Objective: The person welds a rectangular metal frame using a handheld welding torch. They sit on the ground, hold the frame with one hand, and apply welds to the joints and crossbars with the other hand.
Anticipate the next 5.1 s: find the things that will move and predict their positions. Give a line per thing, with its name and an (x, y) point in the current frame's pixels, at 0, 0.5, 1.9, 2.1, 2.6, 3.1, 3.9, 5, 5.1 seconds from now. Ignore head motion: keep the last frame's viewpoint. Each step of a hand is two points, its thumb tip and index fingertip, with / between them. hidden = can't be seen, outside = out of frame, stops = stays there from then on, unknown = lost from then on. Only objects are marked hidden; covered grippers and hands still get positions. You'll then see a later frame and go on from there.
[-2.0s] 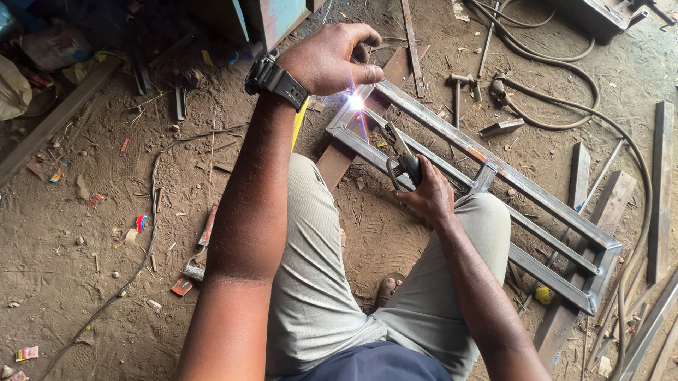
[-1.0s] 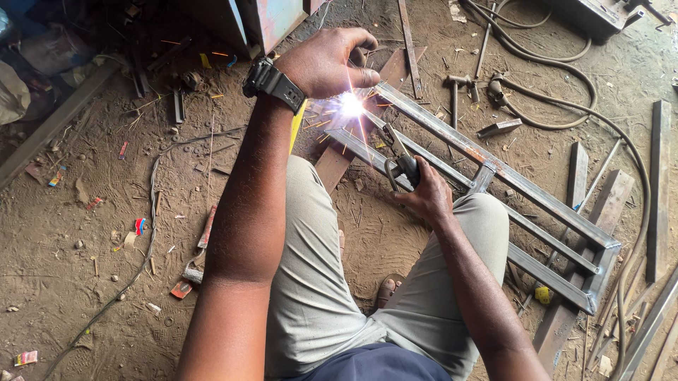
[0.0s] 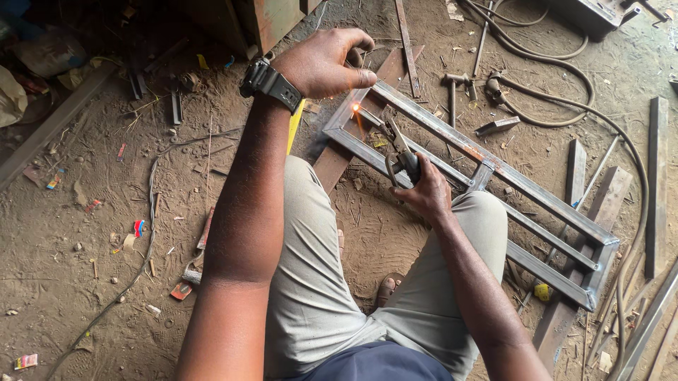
welding electrode holder with rod: (404, 155) (401, 156) (390, 176) (390, 176) (389, 177) (384, 184) (366, 184) (386, 173) (386, 172)
left hand: (374, 81)/(368, 41) (373, 81)/(367, 40) (373, 78)/(369, 39) (373, 78)/(368, 38) (370, 78)/(366, 38) (369, 78)/(363, 37) (340, 180)/(326, 167) (400, 192)/(398, 191) (400, 191)/(398, 192)
right hand: (394, 193)/(419, 153) (394, 195)/(417, 154) (385, 213)/(402, 171) (385, 213)/(402, 172) (384, 216)/(400, 173) (382, 221)/(395, 174) (379, 210)/(385, 176) (387, 205)/(400, 179) (386, 204)/(399, 179)

